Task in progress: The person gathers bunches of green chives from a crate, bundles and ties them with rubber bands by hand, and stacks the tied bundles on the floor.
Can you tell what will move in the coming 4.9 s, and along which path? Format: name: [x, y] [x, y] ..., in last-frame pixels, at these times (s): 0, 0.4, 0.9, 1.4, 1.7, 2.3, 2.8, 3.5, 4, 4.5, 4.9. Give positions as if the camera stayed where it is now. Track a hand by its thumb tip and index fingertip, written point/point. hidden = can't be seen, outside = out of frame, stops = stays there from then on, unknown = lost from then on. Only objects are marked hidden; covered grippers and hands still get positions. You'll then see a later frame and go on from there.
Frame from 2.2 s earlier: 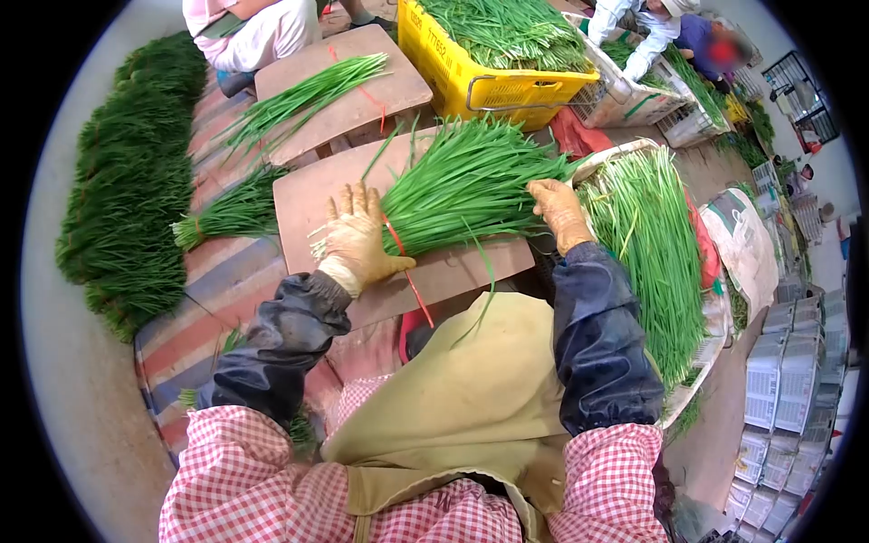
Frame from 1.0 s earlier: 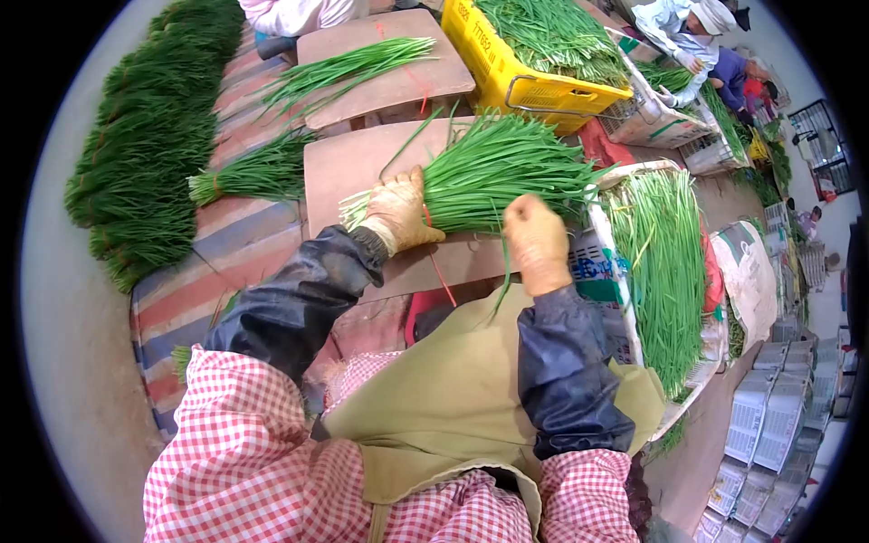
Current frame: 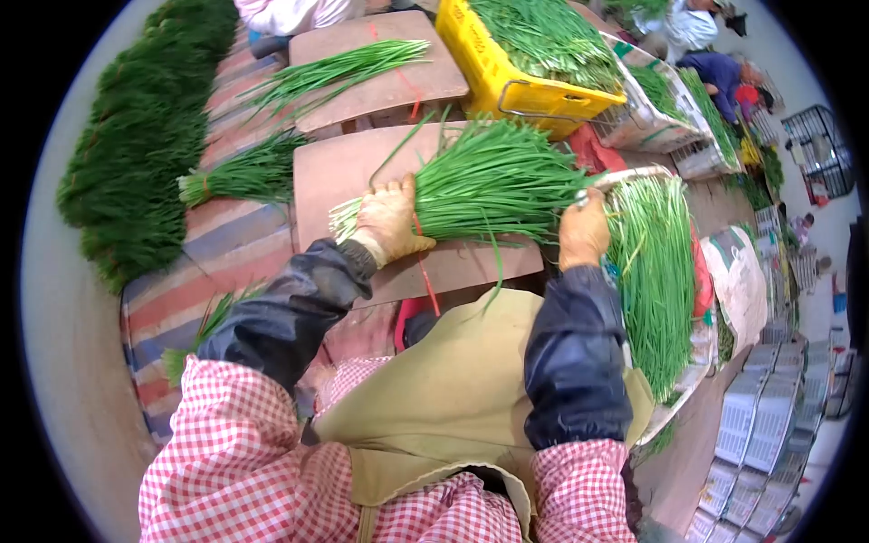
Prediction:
large bundle of green chives: [464, 187] [466, 189] [464, 183] [472, 165] [487, 185] [491, 193] [480, 198] [480, 198] [483, 204] [483, 190] [443, 143]
red plastic tie: [417, 228] [418, 227] [416, 212] [413, 203] [427, 219] [452, 247] [439, 268] [439, 268] [439, 268] [435, 210] [446, 168]
left hand: [428, 241]/[406, 173] [414, 246]/[409, 167] [415, 225]/[410, 169] [413, 214]/[399, 143] [408, 207]/[400, 189] [423, 245]/[413, 192] [418, 246]/[415, 195] [419, 247]/[419, 196] [423, 247]/[419, 195] [437, 227]/[418, 177] [417, 150]/[441, 170]
right hand: [569, 204]/[575, 200] [422, 262]/[428, 260] [414, 249]/[415, 254] [429, 223]/[420, 237] [412, 214]/[408, 227] [523, 228]/[522, 238] [554, 174]/[549, 176] [604, 214]/[600, 227] [576, 240]/[577, 248] [485, 260]/[491, 264] [536, 248]/[503, 266]

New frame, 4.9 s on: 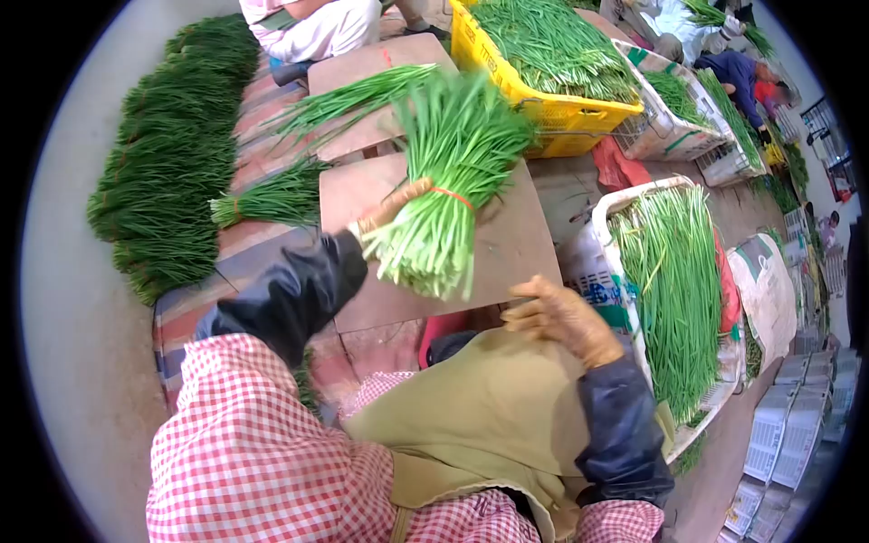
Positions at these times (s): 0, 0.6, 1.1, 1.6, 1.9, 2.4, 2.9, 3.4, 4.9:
large bundle of green chives: [451, 170] [434, 223] [420, 255] [351, 313] [382, 358] [399, 369] [410, 388] [406, 377] [413, 374]
red plastic tie: [454, 195] [359, 335] [335, 380] [288, 411] [310, 436] [315, 446] [318, 443] stops
left hand: [425, 179]/[451, 196] [398, 229]/[423, 211] [383, 274]/[403, 249] [348, 318]/[362, 294] [377, 368]/[379, 345] [394, 397]/[389, 367] [403, 402]/[402, 372] [401, 388]/[403, 368] [408, 392]/[403, 366]
right hand: [542, 272]/[513, 290] [421, 260]/[418, 246] [360, 326]/[372, 297] [409, 294]/[398, 273] [604, 279]/[618, 256] [530, 264]/[511, 275] [480, 207]/[479, 221] [514, 331]/[512, 333] [426, 390]/[434, 361]

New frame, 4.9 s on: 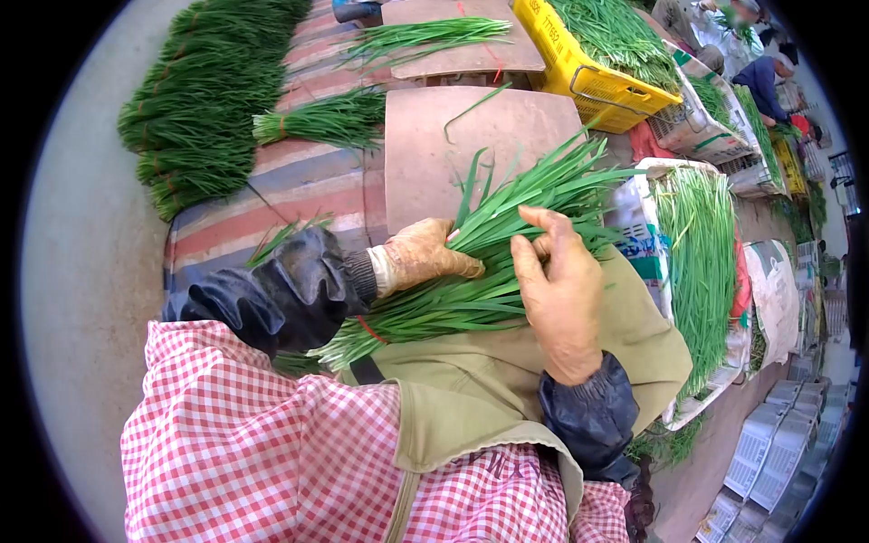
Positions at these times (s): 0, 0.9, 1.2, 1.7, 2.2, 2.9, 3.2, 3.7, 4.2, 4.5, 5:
large bundle of green chives: [482, 258] [489, 267] [491, 265] [488, 269] [490, 271] [487, 274] [491, 273] [489, 272] [495, 264] [554, 182] [648, 148]
red plastic tie: [369, 330] [372, 333] [373, 335] [373, 335] [373, 335] [376, 337] [374, 333] [374, 331] [368, 326] [451, 24] [723, 38]
left hand: [479, 271]/[469, 253] [477, 277]/[470, 255] [484, 279]/[476, 257] [483, 283]/[473, 259] [484, 282]/[471, 259] [483, 285]/[470, 258] [488, 283]/[477, 261] [487, 277]/[478, 258] [484, 271]/[468, 242] [555, 187]/[571, 175] [600, 265]/[749, 114]
right hand: [518, 246]/[530, 218] [607, 223]/[607, 224] [589, 220]/[593, 225] [503, 250]/[514, 225] [596, 231]/[597, 236] [515, 237]/[521, 237] [574, 260]/[571, 270] [584, 284]/[583, 276] [631, 267]/[626, 270] [747, 276]/[812, 232] [629, 265]/[637, 203]

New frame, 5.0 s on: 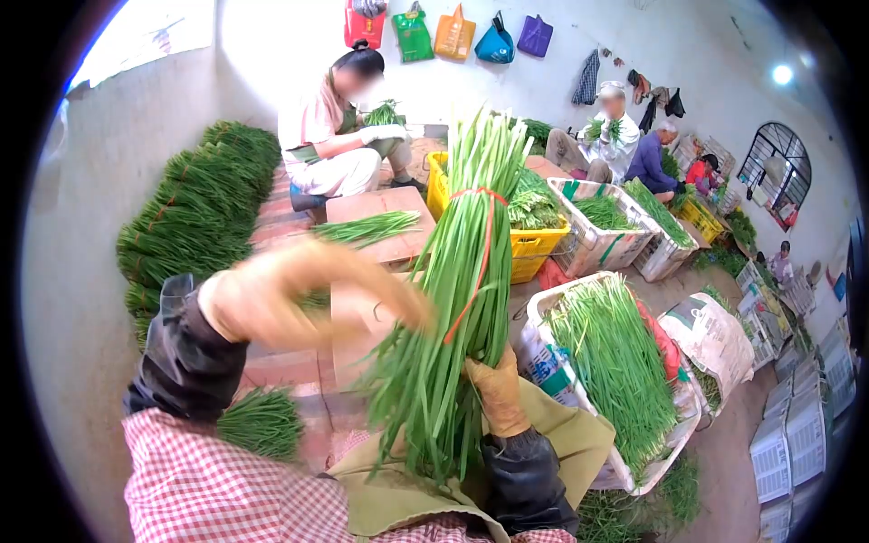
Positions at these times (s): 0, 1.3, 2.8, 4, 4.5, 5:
large bundle of green chives: [455, 292] [279, 428] [251, 436] [261, 440] [261, 440] hidden
red plastic tie: [489, 200] [215, 433] hidden hidden hidden hidden
left hand: [354, 325]/[408, 271] [189, 418]/[196, 409] [207, 412]/[205, 414] [238, 431]/[238, 430] [323, 406]/[322, 406] unknown
right hand: [457, 357]/[463, 324] [485, 356]/[486, 352] [411, 426]/[410, 425] [386, 433]/[389, 433] [537, 496]/[536, 498] [558, 527]/[558, 530]

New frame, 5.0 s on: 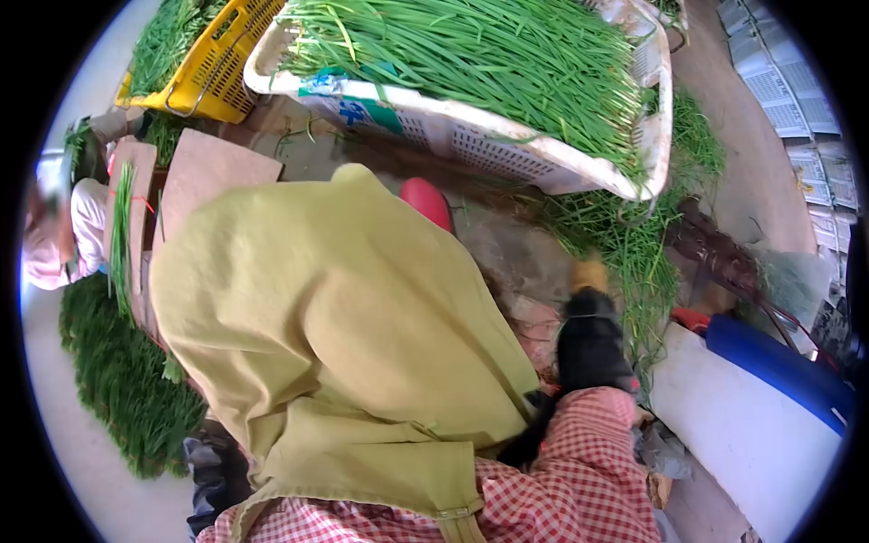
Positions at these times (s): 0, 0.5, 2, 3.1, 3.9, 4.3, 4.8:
red plastic tie: hidden hidden hidden hidden hidden [657, 271] [174, 279]
right hand: [570, 263]/[573, 262] [451, 174]/[452, 180] [592, 419]/[592, 417] [562, 387]/[562, 388] [590, 389]/[590, 387] [645, 294]/[630, 250] [177, 299]/[182, 298]

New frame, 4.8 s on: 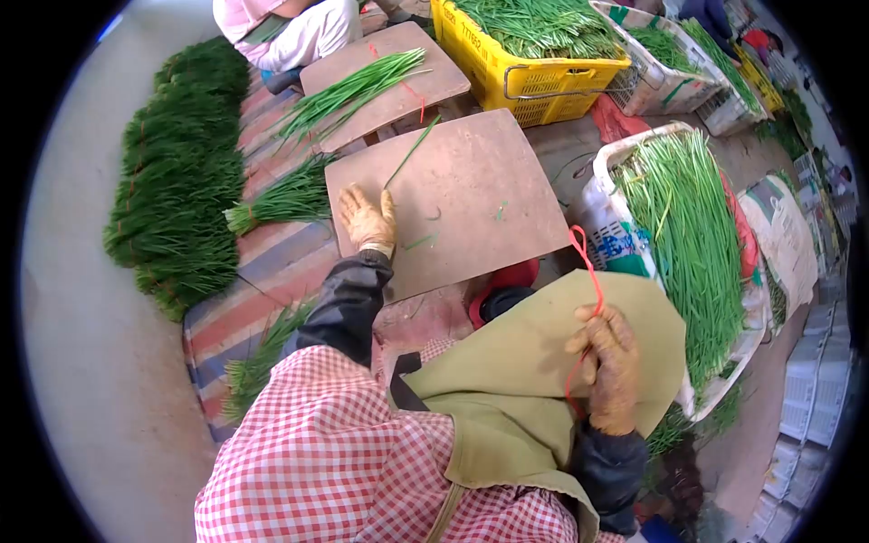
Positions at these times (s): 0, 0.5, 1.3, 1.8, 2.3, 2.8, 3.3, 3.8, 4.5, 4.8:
red plastic tie: [596, 301] [624, 273] [423, 212] [470, 173] stops
handful of loose green chives: hidden hidden hidden hidden [701, 177] [700, 178] [725, 196] [710, 180] [698, 172] [707, 178]
left hand: [399, 193]/[366, 179] [584, 207]/[606, 214] [418, 177]/[413, 184] [679, 161]/[679, 154] [696, 179]/[689, 157] [689, 182]/[678, 174] [704, 143]/[703, 137] [664, 136]/[673, 143] [668, 128]/[685, 134] [681, 132]/[699, 144]
right hand: [598, 319]/[585, 314] [627, 263]/[616, 259] [677, 314]/[671, 299] [731, 229]/[743, 224] [707, 173]/[714, 179] [699, 194]/[708, 190] [715, 201]/[720, 197] [708, 191]/[712, 182] [682, 157]/[693, 129] [696, 160]/[710, 143]

